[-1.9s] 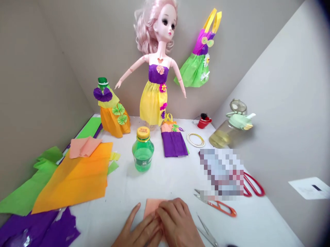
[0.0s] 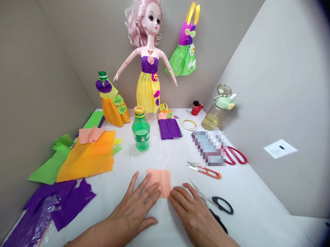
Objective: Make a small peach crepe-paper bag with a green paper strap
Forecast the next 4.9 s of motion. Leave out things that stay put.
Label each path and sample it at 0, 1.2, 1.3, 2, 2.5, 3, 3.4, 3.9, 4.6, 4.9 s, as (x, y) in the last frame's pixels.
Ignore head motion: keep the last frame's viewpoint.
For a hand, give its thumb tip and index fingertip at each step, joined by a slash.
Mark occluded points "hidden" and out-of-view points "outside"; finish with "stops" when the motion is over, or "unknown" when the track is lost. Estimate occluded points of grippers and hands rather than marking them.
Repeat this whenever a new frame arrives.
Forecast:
left hand: (154, 218)/(161, 193) (153, 220)/(162, 190) (154, 220)/(162, 192) (147, 197)/(155, 187) (145, 194)/(152, 191) (149, 192)/(152, 191) (147, 191)/(153, 188) (155, 224)/(155, 178) outside/(153, 188) outside/(149, 194)
right hand: (185, 204)/(168, 198) (164, 184)/(157, 184) (169, 177)/(160, 176) (201, 183)/(193, 183) (177, 193)/(167, 196) (168, 196)/(159, 197) (162, 202)/(154, 195) (160, 204)/(157, 199) (162, 202)/(155, 197) (163, 202)/(155, 196)

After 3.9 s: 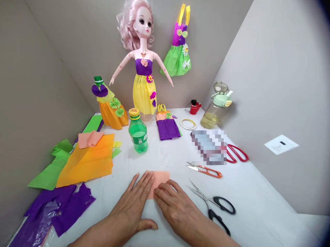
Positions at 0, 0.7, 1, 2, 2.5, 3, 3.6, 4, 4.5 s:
orange thread snips: (205, 169) (205, 169) (205, 169) (205, 169) (205, 169) (205, 169) (195, 171) (199, 174) (199, 174)
left hand: (156, 227)/(154, 180) outside/(153, 190) outside/(148, 196) (143, 193)/(145, 169) (141, 191)/(138, 204) (142, 191)/(134, 208) (135, 181)/(128, 195) (136, 180)/(127, 192) (137, 182)/(127, 196)
right hand: (160, 206)/(157, 201) (162, 204)/(155, 199) (163, 204)/(155, 198) (193, 185)/(183, 183) (191, 153)/(198, 166) (217, 151)/(215, 159) (197, 164)/(195, 169) (205, 143)/(207, 151) (199, 156)/(201, 161)

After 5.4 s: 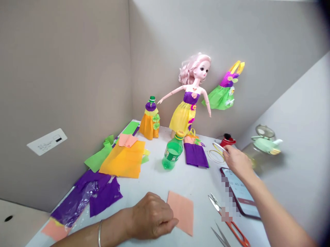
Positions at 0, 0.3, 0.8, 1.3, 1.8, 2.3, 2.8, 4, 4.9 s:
white double-sided tape roll: (220, 149) (217, 171) (207, 191) (197, 207) (177, 227) (179, 210) (181, 208) (183, 194) (182, 207)
left hand: (174, 219)/(161, 228) (162, 188)/(153, 200) (146, 170)/(141, 154) (144, 161)/(141, 153) (177, 218)/(169, 225) (170, 195)/(175, 213) (171, 194)/(173, 206) (170, 189)/(173, 187) (172, 196)/(171, 205)
right hand: (224, 152)/(224, 151) (226, 165)/(224, 166) (213, 182)/(208, 184) (201, 193)/(197, 196) (189, 230)/(180, 225) (191, 206)/(183, 208) (192, 199)/(184, 203) (199, 192)/(189, 197) (196, 205)/(186, 217)

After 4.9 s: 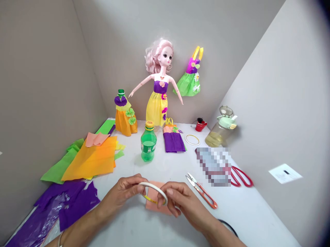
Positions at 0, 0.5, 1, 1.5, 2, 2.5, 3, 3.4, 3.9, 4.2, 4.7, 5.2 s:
white double-sided tape roll: (153, 193) (153, 194) (147, 201) (153, 198) (149, 202) (153, 199) stops
left hand: (146, 186)/(147, 194) (141, 187)/(145, 192) (146, 197)/(148, 202) (141, 200)/(141, 204) (146, 211)/(141, 209) (142, 206)/(141, 207) (142, 202)/(143, 205) (144, 211)/(144, 212) (143, 209)/(141, 209) (141, 206)/(140, 207) (144, 207)/(141, 207) (141, 204)/(143, 210)
right hand: (166, 188)/(159, 201) (163, 191)/(162, 202) (159, 207)/(154, 213) (164, 198)/(166, 204) (156, 210)/(157, 213) (165, 196)/(169, 203) (165, 193)/(164, 203) (168, 196)/(176, 203) (168, 192)/(172, 206) (160, 203)/(168, 210) (160, 202)/(170, 209) (157, 204)/(167, 213)

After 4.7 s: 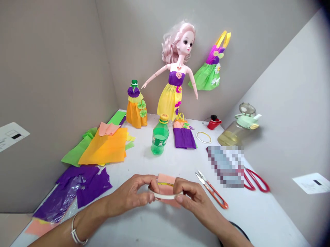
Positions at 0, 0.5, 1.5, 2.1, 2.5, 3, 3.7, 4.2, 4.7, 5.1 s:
white double-sided tape roll: (166, 191) (165, 192) (165, 192) (167, 189) (167, 192) (153, 178) (149, 177) (149, 176) (149, 175) (148, 173)
black-handled scissors: (239, 230) (239, 230) (239, 230) (239, 230) (239, 230) (239, 230) (239, 230) (220, 212) (201, 194) (187, 180)
orange thread snips: (212, 190) (212, 190) (212, 190) (212, 190) (212, 190) (214, 190) (209, 175) stops
left hand: (157, 198)/(153, 198) (155, 195)/(155, 201) (154, 192)/(163, 189) (149, 179)/(158, 188) (153, 185)/(154, 185) (146, 167)/(147, 169) (151, 168)/(152, 166) (150, 166)/(152, 165) stops
right hand: (173, 196)/(181, 203) (170, 197)/(179, 207) (174, 193)/(184, 206) (181, 180)/(187, 201) (180, 180)/(188, 204) (207, 179)/(206, 177) (216, 176)/(212, 175) unknown

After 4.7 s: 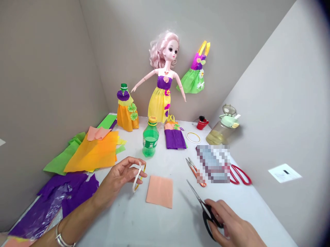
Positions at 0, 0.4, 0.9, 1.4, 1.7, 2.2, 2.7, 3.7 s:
white double-sided tape roll: (139, 177) (138, 175) (140, 180) (139, 183) (136, 188) stops
black-handled scissors: (183, 192) (166, 177) (159, 183) (159, 184) (158, 186) (158, 186) (170, 172) (160, 188)
left hand: (139, 169)/(141, 168) (139, 168)/(141, 165) (142, 173)/(143, 169) (143, 175)/(144, 167) (143, 176)/(143, 166) (144, 177)/(143, 167) (143, 173)/(142, 165) (144, 176)/(144, 167)

